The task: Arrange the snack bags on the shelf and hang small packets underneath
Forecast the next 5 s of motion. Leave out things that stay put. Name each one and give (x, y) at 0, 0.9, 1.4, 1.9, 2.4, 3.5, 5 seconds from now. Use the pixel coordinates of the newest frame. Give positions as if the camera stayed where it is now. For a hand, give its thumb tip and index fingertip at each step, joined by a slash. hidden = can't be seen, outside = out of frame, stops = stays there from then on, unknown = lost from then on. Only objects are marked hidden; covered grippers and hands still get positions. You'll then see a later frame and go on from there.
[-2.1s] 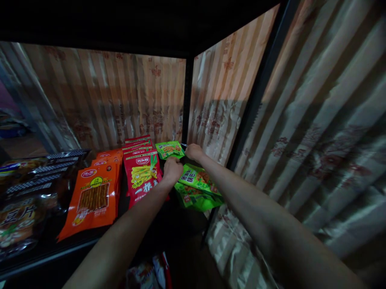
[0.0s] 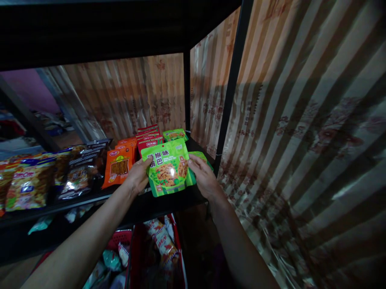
green rice cracker snack bag: (168, 167) (168, 169) (175, 163) (174, 161) (174, 179) (163, 157) (174, 148)
left hand: (154, 157)/(157, 154) (151, 152)/(155, 153) (154, 164)/(160, 163) (157, 181)/(162, 178) (155, 195)/(159, 196) (151, 178)/(155, 177) (161, 168)/(152, 155)
right hand: (189, 161)/(187, 157) (186, 163)/(182, 166) (193, 159)/(188, 162) (193, 155)/(189, 160) (193, 157)/(191, 161) (181, 167)/(178, 166) (193, 156)/(193, 150)

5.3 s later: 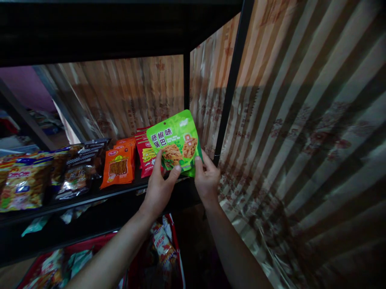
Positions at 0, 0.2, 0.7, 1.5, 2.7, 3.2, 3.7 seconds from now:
green rice cracker snack bag: (175, 144) (159, 144) (154, 167) (158, 163) (155, 157) (169, 146) (192, 146)
left hand: (179, 167)/(163, 149) (176, 158)/(168, 146) (146, 176)/(150, 167) (146, 174)/(152, 167) (148, 166)/(151, 161) (172, 161)/(174, 154) (178, 164)/(178, 157)
right hand: (196, 159)/(197, 147) (176, 173)/(169, 162) (182, 161)/(181, 153) (179, 164)/(176, 164) (185, 163)/(185, 153) (174, 174)/(180, 149) (194, 157)/(192, 151)

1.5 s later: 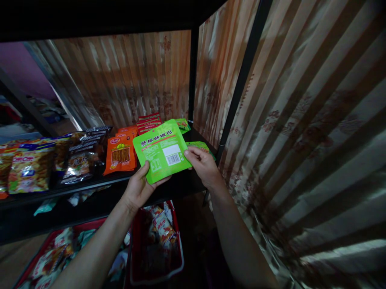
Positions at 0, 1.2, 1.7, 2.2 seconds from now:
green rice cracker snack bag: (162, 151) (159, 145) (174, 133) (198, 133)
left hand: (150, 161)/(155, 155) (151, 154)/(154, 149) (177, 149)/(179, 142) (183, 152)/(183, 145)
right hand: (184, 152)/(181, 152) (190, 151)/(190, 141) (179, 162)/(186, 137) (200, 145)/(197, 139)

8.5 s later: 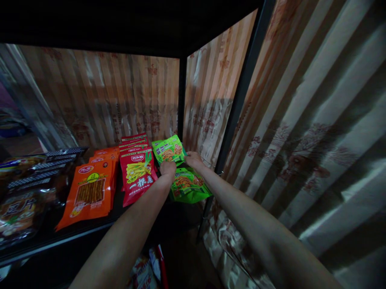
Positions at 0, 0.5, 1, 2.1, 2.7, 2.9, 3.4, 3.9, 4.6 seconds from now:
green rice cracker snack bag: (189, 185) (189, 185) (189, 185) (186, 186) (180, 192) (173, 200) (165, 217) (156, 207) (170, 199)

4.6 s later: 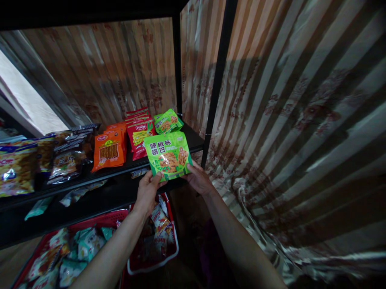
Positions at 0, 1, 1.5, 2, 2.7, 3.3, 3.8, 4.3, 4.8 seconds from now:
green rice cracker snack bag: (169, 156) (179, 152) (186, 147) (178, 157) (168, 164) (170, 163) (171, 161) (167, 154) (196, 144)
left hand: (163, 171)/(162, 170) (161, 168)/(156, 158) (194, 170)/(182, 150) (184, 168)/(177, 158) (159, 168)/(163, 164) (160, 165)/(164, 164) (167, 175)/(167, 173) (163, 166)/(164, 165) (196, 174)/(190, 156)
right hand: (187, 165)/(183, 159) (192, 160)/(186, 159) (202, 161)/(186, 156) (194, 174)/(180, 162) (188, 165)/(184, 163) (190, 164)/(184, 163) (191, 163)/(185, 161) (189, 164)/(194, 151) (193, 175)/(191, 155)

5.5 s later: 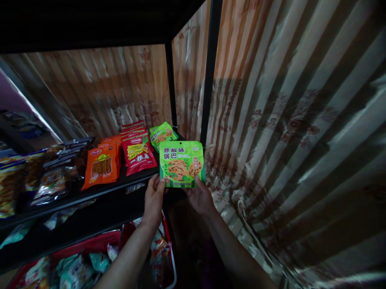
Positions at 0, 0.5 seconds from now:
green rice cracker snack bag: (182, 164) (170, 173)
right hand: (195, 175)/(189, 169) (186, 178)/(182, 174)

